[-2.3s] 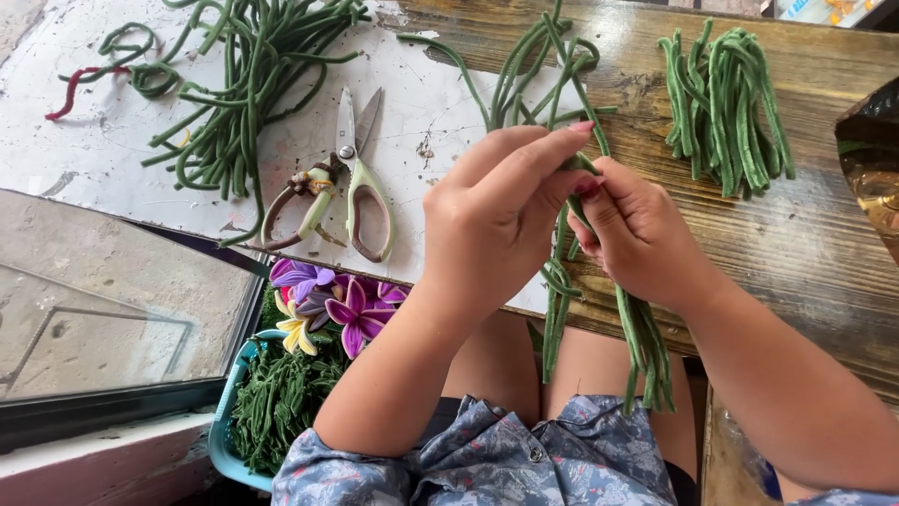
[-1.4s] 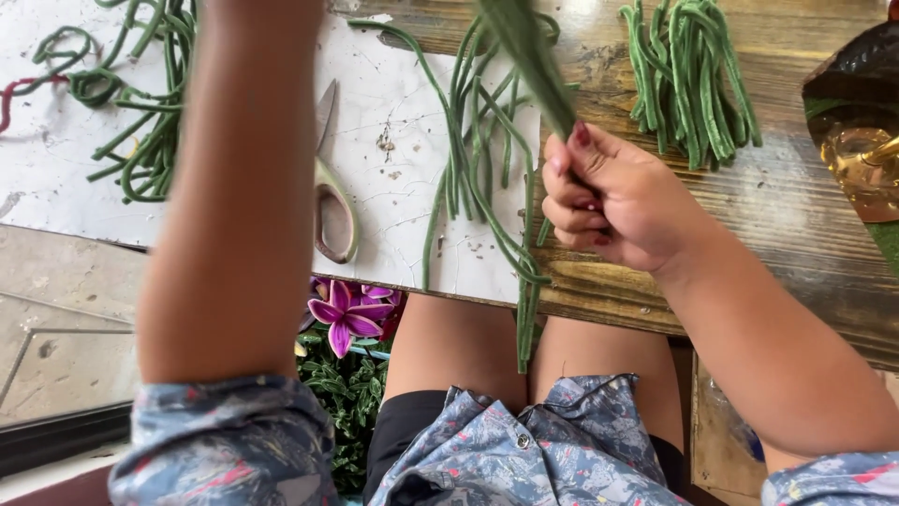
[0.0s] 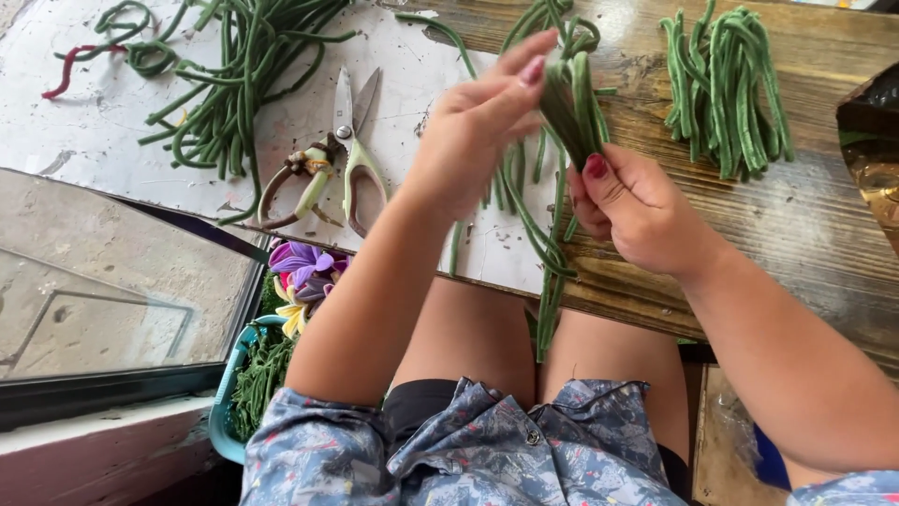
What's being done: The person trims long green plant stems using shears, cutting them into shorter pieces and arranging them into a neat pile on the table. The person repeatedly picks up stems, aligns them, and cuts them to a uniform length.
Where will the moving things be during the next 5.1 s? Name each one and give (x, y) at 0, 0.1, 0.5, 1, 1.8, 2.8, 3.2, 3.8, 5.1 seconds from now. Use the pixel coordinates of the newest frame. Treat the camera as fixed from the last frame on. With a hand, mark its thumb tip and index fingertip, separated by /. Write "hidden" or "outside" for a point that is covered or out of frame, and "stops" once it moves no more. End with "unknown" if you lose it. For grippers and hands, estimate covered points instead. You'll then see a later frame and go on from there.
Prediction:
scissors with pale green handles: (337, 155) (337, 155) (355, 154) (489, 267) (522, 276) (487, 266) (490, 277) (483, 288) (372, 119)
thick bundle of green stems: (576, 112) (593, 106) (602, 91) (609, 93) (586, 110) (550, 174) (567, 202) (563, 239) (760, 37)
left hand: (541, 88)/(544, 118) (482, 75)/(459, 87) (355, 217)/(317, 134) (527, 346)/(551, 259) (525, 373)/(607, 243) (540, 344)/(574, 235) (531, 354)/(572, 269) (539, 353)/(583, 288) (360, 152)/(361, 137)
right hand: (585, 168)/(579, 202) (594, 157)/(585, 193) (597, 139)/(607, 140) (603, 132)/(620, 131) (605, 133)/(617, 128) (565, 223)/(584, 155) (624, 179)/(584, 170) (612, 191)/(570, 200) (749, 56)/(800, 12)

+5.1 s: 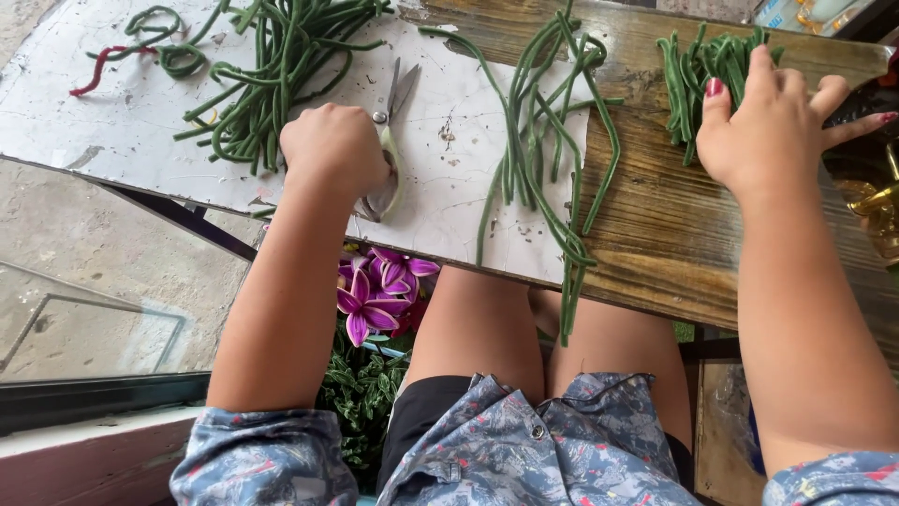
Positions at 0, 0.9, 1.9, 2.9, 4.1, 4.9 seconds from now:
scissors with pale green handles: (384, 138) (359, 147) (359, 147) (359, 147) (359, 147) (452, 336)
bundle of green stems: hidden hidden (489, 97) (544, 140) (531, 205) (602, 181)
left hand: (362, 168)/(362, 154) (376, 31)/(397, 56) (377, 113)/(408, 134) (563, 117)/(539, 118) (446, 176)/(413, 140) (466, 431)/(529, 329)
right hand: (721, 87)/(764, 49) (538, 146)/(526, 109) (564, 106)/(552, 141) (560, 130)/(505, 135) (523, 264)/(509, 287) (585, 226)/(571, 235)

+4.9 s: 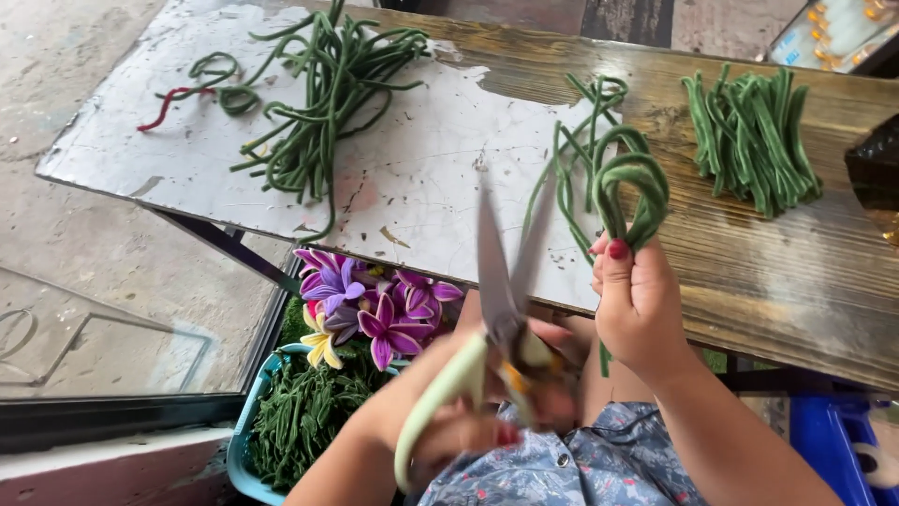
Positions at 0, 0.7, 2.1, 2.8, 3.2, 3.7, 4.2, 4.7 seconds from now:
scissors with pale green handles: (499, 344) (524, 349) (405, 181) stops
bundle of green stems: (629, 204) (576, 292) (753, 114) hidden hidden hidden hidden hidden
small bundle of green stems: hidden (607, 232) (607, 232) (588, 244) (596, 212) (645, 218) (648, 193) (650, 193)
left hand: (508, 438)/(564, 344) (537, 429)/(584, 336) (392, 197)/(383, 192) (583, 221)/(564, 223) (587, 204)/(584, 204) (544, 181)/(548, 172) (484, 99)/(499, 90) (614, 194)/(630, 205)
right hand: (614, 247)/(599, 256) (656, 299)/(612, 280) (716, 122)/(743, 112) (608, 196)/(605, 204) (596, 173)/(598, 180) (670, 159)/(659, 157) (667, 142)/(658, 137) (687, 136)/(686, 122)

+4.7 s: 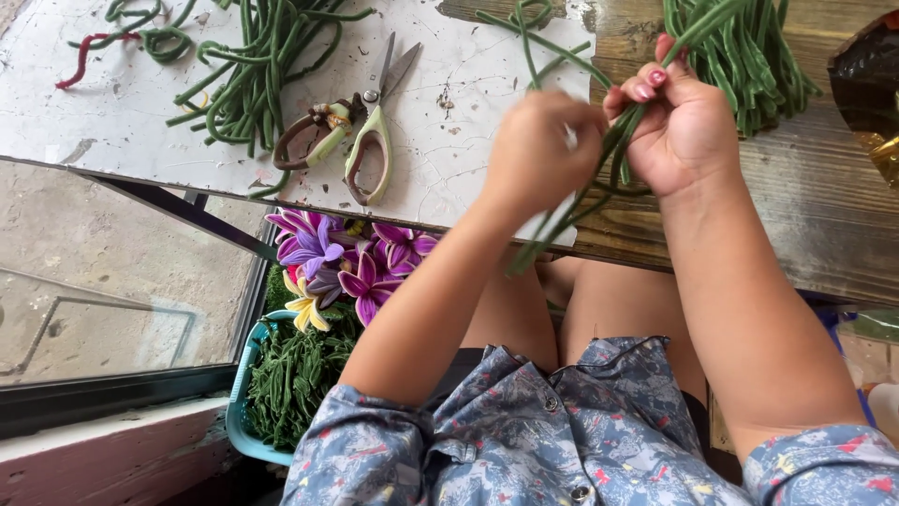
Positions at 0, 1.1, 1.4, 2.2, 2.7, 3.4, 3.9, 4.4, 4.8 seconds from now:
small bundle of green stems: (625, 124) (712, 240) (630, 273) (600, 271) (563, 266) (589, 204) (570, 231) (506, 268) (526, 242)
left hand: (587, 127)/(605, 138) (608, 77)/(618, 51) (591, 164)/(602, 146) (556, 217)/(560, 218) (558, 239)/(568, 238) (559, 301)/(572, 285) (538, 294)/(509, 233) (506, 221)/(505, 249) (539, 240)/(532, 264)
right hand: (664, 57)/(663, 41) (701, 199)/(679, 199) (618, 239)/(582, 253) (584, 252)/(554, 272) (565, 282)/(554, 308) (564, 212)/(580, 196) (551, 213)/(545, 213) (525, 252)/(506, 270) (507, 228)/(507, 210)

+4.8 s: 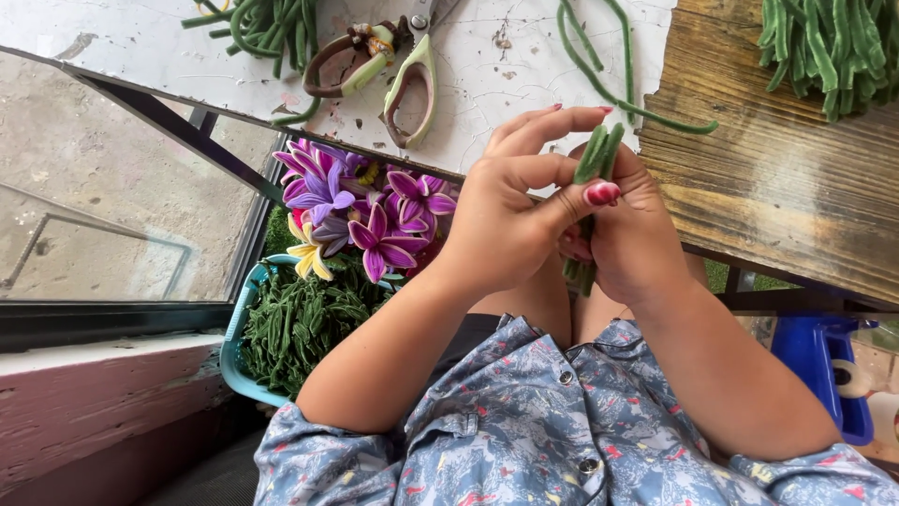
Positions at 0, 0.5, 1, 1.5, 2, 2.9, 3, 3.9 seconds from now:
scissors with pale green handles: (399, 56) (399, 56) (410, 57) (476, 129) (578, 238) (477, 200) (459, 181) (405, 57)
small bundle of green stems: (590, 190) (587, 181) (619, 117) (641, 80) (604, 148) hidden hidden hidden
pair of long green stems: (583, 31) (583, 31) (583, 31) (583, 31) (583, 31) (583, 31) (583, 31) outside
left hand: (610, 188)/(591, 216) (562, 138)/(612, 91) (407, 91)/(374, 1) (530, 251)/(517, 123) (549, 351)/(648, 254) (510, 270)/(492, 196) (480, 250)/(445, 170) outside
right hand: (558, 177)/(564, 156) (600, 198)/(565, 225) (624, 151)/(639, 146) (657, 112)/(669, 98) (639, 167)/(620, 149) (727, 4)/outside unknown

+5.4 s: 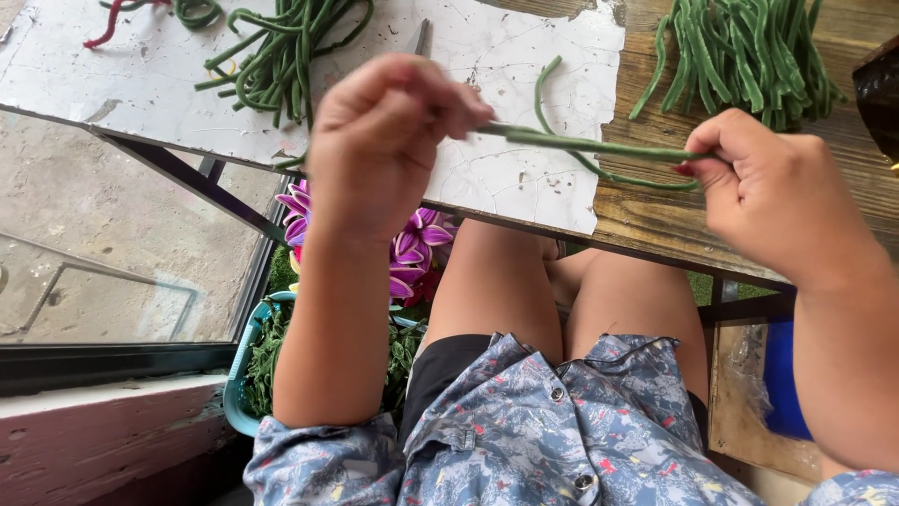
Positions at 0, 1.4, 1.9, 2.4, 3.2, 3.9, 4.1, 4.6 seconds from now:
pair of long green stems: (576, 143) (640, 290) (709, 352) (651, 283) (614, 263) (601, 308) stops
single long green stem: (583, 162) (583, 162) (583, 162) (583, 162) (618, 322) (650, 374) (655, 374) (645, 375)
left hand: (444, 86)/(464, 100) (528, 213)/(530, 214) (592, 270)/(624, 271) (562, 91)/(526, 74) (599, 221)/(619, 204) (594, 278)/(639, 236) (608, 285)/(609, 268) (594, 267)/(600, 255)
right hand: (697, 165)/(689, 164) (686, 314)/(682, 294) (593, 305)/(638, 194) (665, 234)/(638, 249) (611, 215)/(585, 234) (598, 300)/(590, 318) (611, 300)/(575, 317) (597, 303)/(564, 314)

